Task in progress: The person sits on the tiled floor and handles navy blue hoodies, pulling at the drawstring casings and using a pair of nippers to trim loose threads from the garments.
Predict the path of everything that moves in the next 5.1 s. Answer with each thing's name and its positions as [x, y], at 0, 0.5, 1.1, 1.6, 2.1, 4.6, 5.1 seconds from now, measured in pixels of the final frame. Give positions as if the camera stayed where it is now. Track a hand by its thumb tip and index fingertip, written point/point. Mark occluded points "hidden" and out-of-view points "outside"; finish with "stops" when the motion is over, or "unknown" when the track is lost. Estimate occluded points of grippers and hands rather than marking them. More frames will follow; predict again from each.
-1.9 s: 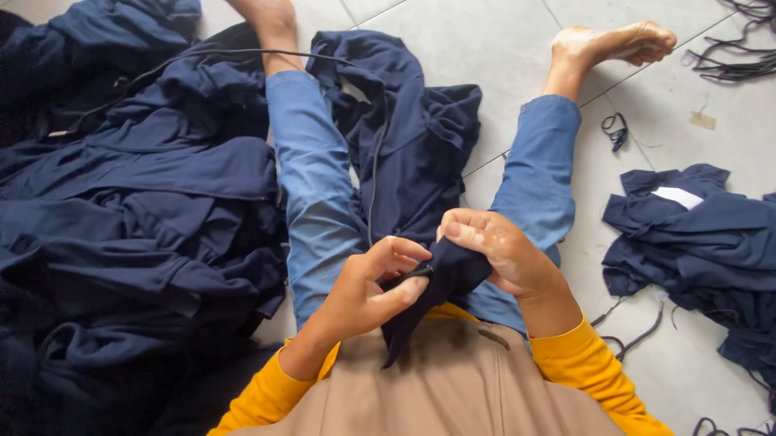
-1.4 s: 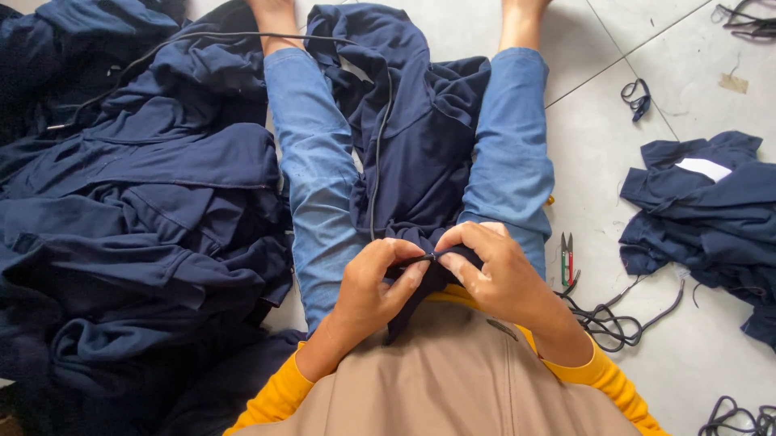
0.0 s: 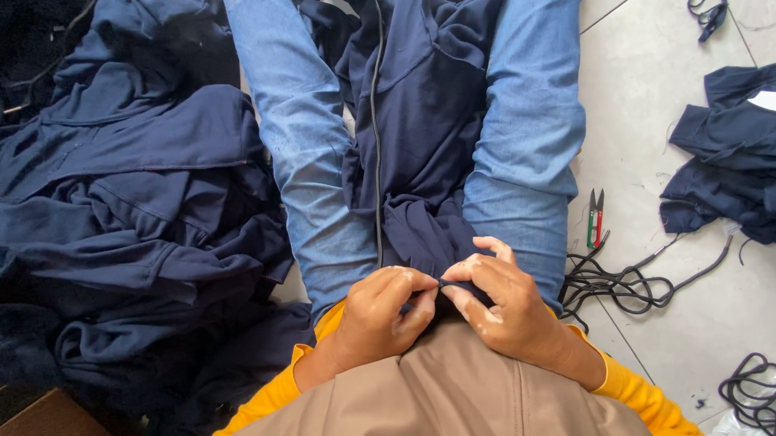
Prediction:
navy blue hoodie: [418, 133] [401, 119] [397, 108] [447, 138] [163, 264] [314, 131] [347, 134]
black drawstring: [381, 42] outside outside [240, 25] hidden hidden [644, 60]
left hand: [425, 287]/[426, 287] [418, 205]/[416, 212] [381, 168]/[381, 170] [535, 158]/[533, 152] [435, 186]/[405, 192] [350, 201]/[345, 195] [423, 302]/[443, 289]
right hand: [452, 288]/[451, 285] [472, 211]/[481, 197] [442, 219]/[434, 211] outside outside unknown

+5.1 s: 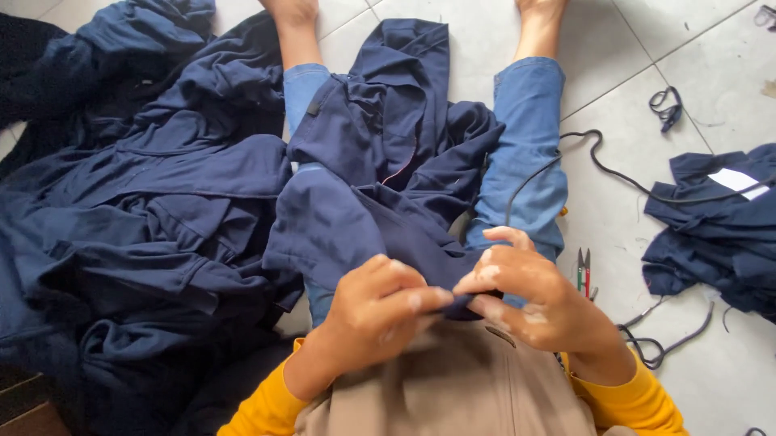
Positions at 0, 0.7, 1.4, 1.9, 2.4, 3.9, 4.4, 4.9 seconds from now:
navy blue hoodie: [382, 176] [403, 169] [407, 173] [409, 170] [399, 173] [402, 169] [400, 175] [400, 177]
black drawstring: [594, 139] [613, 137] [615, 130] [606, 131] [587, 135] [576, 140] [570, 147] [569, 146]
left hand: [432, 311]/[448, 304] [456, 280]/[451, 276] [438, 303]/[451, 301] [421, 301]/[424, 295] [426, 304]/[428, 295] [415, 298]/[418, 299] [434, 296]/[425, 294] [437, 297]/[432, 294]
right hand: [474, 299]/[462, 300] [482, 284]/[484, 288] [485, 299]/[453, 290] [472, 304]/[464, 303] [461, 294]/[458, 295] [469, 301]/[456, 293] [457, 287]/[446, 283] [462, 292]/[459, 295]

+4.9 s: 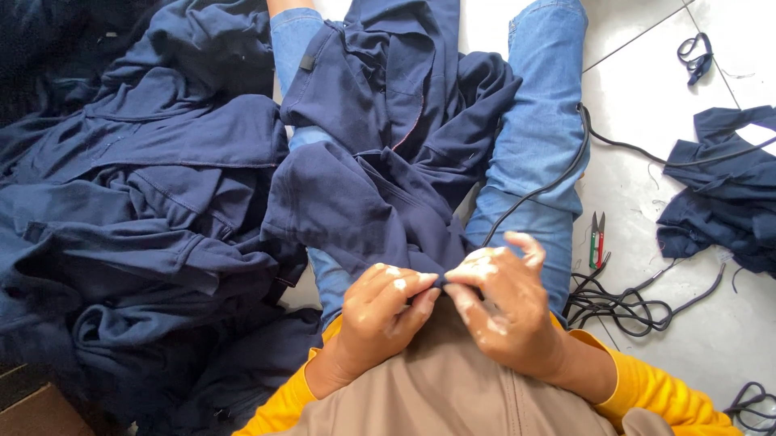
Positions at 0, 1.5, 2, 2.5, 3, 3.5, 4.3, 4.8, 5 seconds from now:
left hand: [431, 284]/[425, 281] [420, 286]/[431, 286] [413, 289]/[412, 286] [406, 286]/[413, 276] [428, 284]/[433, 277] stops
right hand: [458, 279]/[455, 283] [462, 271]/[440, 263] [430, 284]/[439, 299] [428, 300]/[438, 284] [450, 284]/[442, 273] [457, 282]/[453, 288] [461, 268]/[465, 273] [456, 278]/[456, 284] [455, 281]/[451, 290]

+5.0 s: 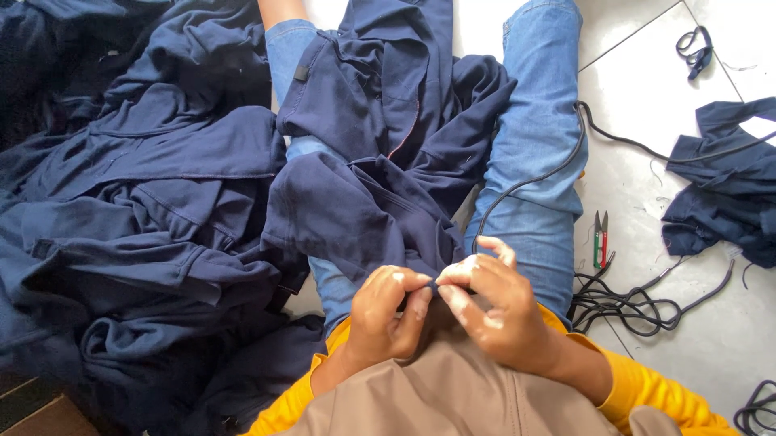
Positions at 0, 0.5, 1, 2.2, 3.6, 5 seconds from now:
navy blue hoodie: [382, 151] [383, 149] [379, 147] [362, 151] [336, 156] outside
black drawstring: [584, 109] [586, 100] [576, 101] [561, 106] [570, 159] [504, 240]
left hand: [425, 290]/[426, 287] [427, 302]/[432, 298] [419, 293]/[419, 291] [411, 249]/[425, 243] [398, 257]/[403, 246] unknown
right hand: [452, 284]/[448, 293] [454, 291]/[463, 304] [449, 279]/[454, 288] [427, 252]/[431, 234] [441, 230]/[412, 221] [347, 78]/[353, 58]

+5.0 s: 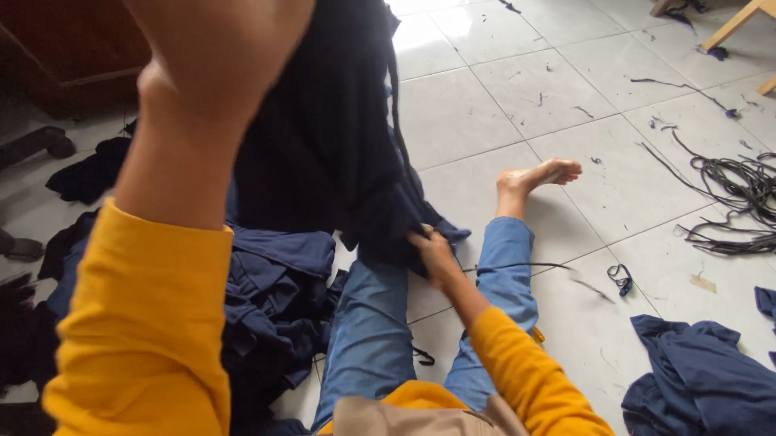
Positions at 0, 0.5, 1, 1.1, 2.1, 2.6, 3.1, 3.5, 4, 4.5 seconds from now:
navy blue hoodie: [333, 139] [181, 154] [278, 236] [327, 259] [388, 281] [381, 282] [397, 269] [387, 280] [393, 269] [390, 269]
black drawstring: [515, 264] [369, 153] [560, 95] [578, 163] [488, 233] [484, 232] [483, 221] [481, 226] stops
right hand: [405, 235]/[409, 226] [343, 207]/[342, 197] [396, 125]/[394, 135] [433, 140]/[428, 143] [483, 340]/[478, 337] [483, 337]/[482, 336] [471, 278]/[480, 285] [468, 313]/[464, 311] [450, 320]/[451, 319] [466, 319]/[466, 322]

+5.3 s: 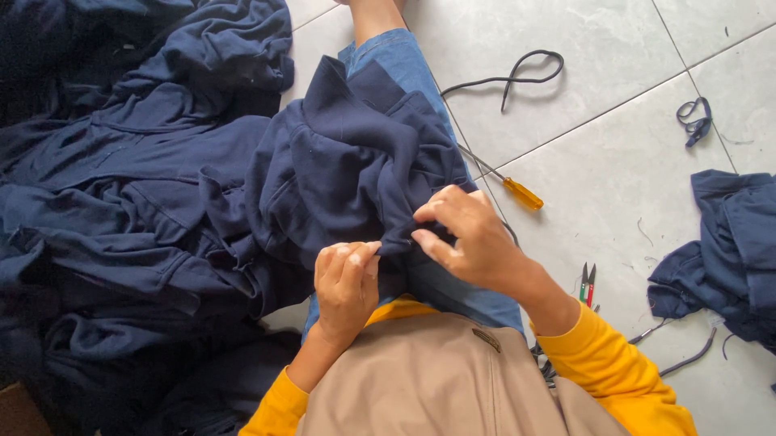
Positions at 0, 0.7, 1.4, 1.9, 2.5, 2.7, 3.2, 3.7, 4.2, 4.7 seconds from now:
navy blue hoodie: [346, 170] [342, 176] [330, 183] [342, 187] [335, 166] [344, 157] [344, 170] [434, 147] [416, 184] [361, 185]
yellow-handled screwdriver: [509, 183] [509, 183] [509, 183] [525, 221] [540, 257] [558, 287] [421, 341] stops
left hand: [376, 253]/[379, 245] [382, 260]/[390, 252] [346, 237]/[357, 230] [357, 225]/[357, 220] [359, 235]/[352, 228] [367, 242]/[348, 231] [366, 238]/[367, 231] [395, 202]/[375, 193] [264, 223]/[265, 232] [447, 267]/[439, 222]
right hand: [417, 232]/[417, 225] [405, 215]/[396, 213] [403, 258]/[391, 224] [501, 201]/[488, 187] [553, 279]/[556, 278] [572, 281]/[576, 273] [426, 187]/[414, 185] outside [707, 157]/[697, 138] [473, 274]/[476, 270]

